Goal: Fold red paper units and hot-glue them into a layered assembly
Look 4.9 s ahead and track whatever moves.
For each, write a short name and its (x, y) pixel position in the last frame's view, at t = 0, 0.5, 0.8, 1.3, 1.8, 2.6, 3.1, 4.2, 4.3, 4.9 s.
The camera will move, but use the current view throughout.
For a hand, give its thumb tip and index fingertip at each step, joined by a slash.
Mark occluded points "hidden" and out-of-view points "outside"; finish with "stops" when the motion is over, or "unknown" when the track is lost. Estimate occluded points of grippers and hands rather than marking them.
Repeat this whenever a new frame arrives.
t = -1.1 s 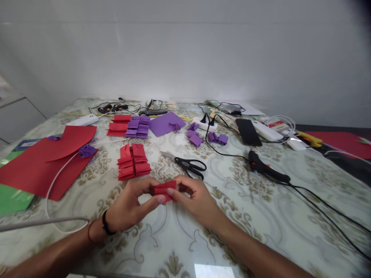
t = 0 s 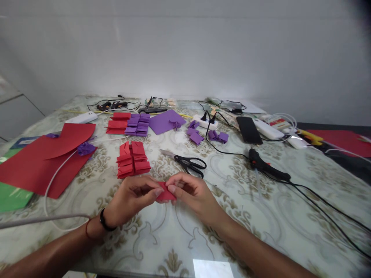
folded red paper unit: (165, 193) (163, 188) (163, 187) (163, 188) (162, 193) (143, 257) hidden (163, 198) (163, 196) (163, 187)
left hand: (163, 190)/(165, 193) (163, 184)/(160, 181) (162, 183)/(157, 182) (162, 188)/(162, 182) (162, 188)/(163, 192) (161, 184)/(172, 196) (168, 231)/(168, 225) (161, 191)/(160, 207) (162, 190)/(162, 204) (161, 185)/(163, 182)
right hand: (168, 185)/(167, 187) (167, 185)/(163, 183) (167, 185)/(164, 184) (164, 186)/(164, 183) (165, 187)/(163, 189) (147, 239)/(147, 248) unknown

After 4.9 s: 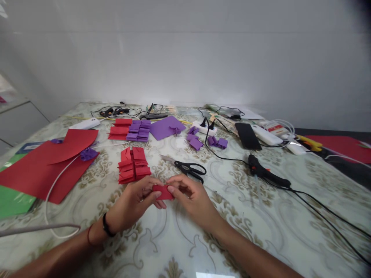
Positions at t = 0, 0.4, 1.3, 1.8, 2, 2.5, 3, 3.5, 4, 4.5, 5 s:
folded red paper unit: (163, 192) (162, 189) (159, 188) (162, 187) (165, 184) (166, 190) (162, 190) (162, 196) (161, 194) (162, 193) (164, 198)
left hand: (161, 191)/(163, 187) (163, 190)/(159, 186) (163, 193)/(164, 185) (162, 194)/(157, 179) (158, 187)/(151, 184) (156, 188)/(157, 189) (157, 189)/(159, 189) (159, 190)/(161, 185) (160, 188)/(159, 191) (162, 193)/(160, 202) (163, 190)/(163, 208)
right hand: (168, 187)/(165, 185) (169, 189)/(164, 186) (170, 193)/(163, 194) (165, 190)/(167, 181) (165, 193)/(166, 186) (163, 194)/(162, 198) (165, 192)/(166, 193) (166, 192)/(165, 187) (162, 194)/(163, 199) (160, 197)/(166, 206) (162, 198)/(172, 210)

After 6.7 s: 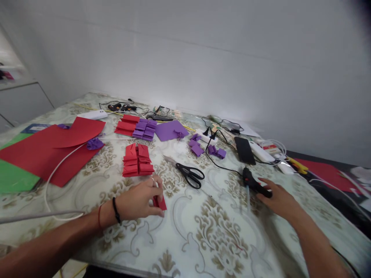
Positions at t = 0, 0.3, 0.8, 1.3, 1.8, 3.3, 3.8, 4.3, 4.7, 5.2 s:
black hot glue gun: (255, 184) (248, 180) (227, 170) (201, 187) (186, 200) (185, 200) (185, 197) (185, 196) (186, 199) (189, 201)
left hand: (161, 213)/(159, 206) (159, 212)/(164, 202) (157, 216)/(163, 197) (153, 207)/(158, 202) (153, 204)/(156, 203) (152, 202)/(157, 201) (151, 201)/(156, 199) (152, 201)/(157, 199) (153, 202)/(157, 199) (157, 199)/(159, 199)

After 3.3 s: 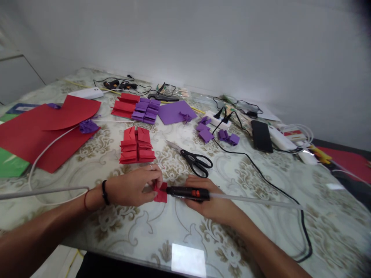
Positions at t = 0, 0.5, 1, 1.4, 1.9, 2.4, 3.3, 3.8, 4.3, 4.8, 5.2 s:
folded red paper unit: (161, 192) (161, 193) (161, 193) (161, 192) (162, 192) (162, 192) (160, 191) (160, 191) (159, 190) (169, 195) (172, 193)
black hot glue gun: (190, 193) (190, 190) (190, 189) (190, 194) (195, 197) (204, 201) (238, 153) (237, 155) (236, 158) (247, 161) (247, 161)
left hand: (152, 191)/(157, 191) (151, 191)/(156, 189) (151, 191)/(156, 189) (153, 191)/(157, 189) (157, 189)/(159, 189) (159, 192)/(163, 186) (156, 189)/(159, 188) (155, 192)/(159, 191) (152, 192)/(155, 184) (160, 193)/(164, 191) (163, 188)/(168, 189)
right hand: (184, 196)/(191, 203) (181, 192)/(180, 193) (181, 191)/(184, 197) (180, 196)/(190, 203) (183, 203)/(195, 206) (190, 211)/(195, 209) (223, 160)/(232, 159) (232, 164)/(233, 158) (235, 164)/(235, 159) (223, 156)/(217, 156) (173, 205)/(174, 195)

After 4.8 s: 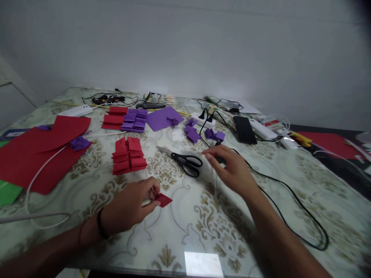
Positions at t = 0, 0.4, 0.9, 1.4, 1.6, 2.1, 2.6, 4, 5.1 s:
folded red paper unit: (163, 200) (163, 197) (171, 204) (170, 204) (169, 201) (169, 199) (167, 193) (166, 198) (163, 201)
left hand: (155, 200)/(157, 197) (155, 194)/(159, 194) (164, 205)/(167, 205) (168, 214)/(173, 210) (167, 210)/(171, 206) (163, 205)/(168, 201) (160, 198)/(165, 186) (161, 197)/(169, 200) (149, 180)/(151, 189)
right hand: (208, 155)/(203, 156) (163, 208)/(163, 199) (170, 206)/(169, 209) (171, 207)/(180, 201) (170, 209)/(177, 201) (172, 205)/(173, 199) (174, 197)/(172, 195) (171, 199)/(167, 202) (170, 199)/(167, 206)

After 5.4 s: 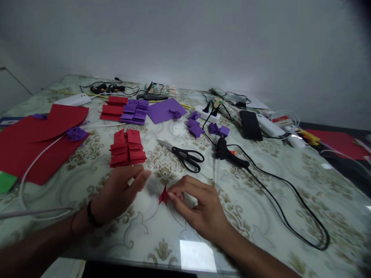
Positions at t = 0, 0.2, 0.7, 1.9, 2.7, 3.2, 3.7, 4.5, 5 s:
folded red paper unit: (164, 195) (162, 195) (160, 193) (155, 198) (157, 203) (155, 188) (163, 187) (166, 189) (167, 190)
left hand: (150, 173)/(142, 187) (167, 206)/(165, 183) (158, 196)/(164, 194) (156, 197)/(157, 202) (161, 201)/(159, 207) (157, 185)/(161, 185) (158, 186)/(160, 189) (155, 187)/(160, 189) (155, 188)/(160, 194)
right hand: (171, 192)/(168, 201) (170, 193)/(170, 202) (167, 194)/(163, 199) (168, 192)/(167, 195) (176, 186)/(177, 199) (181, 171)/(180, 182) (172, 191)/(171, 188) (179, 189)/(174, 188) (171, 197)/(174, 178)

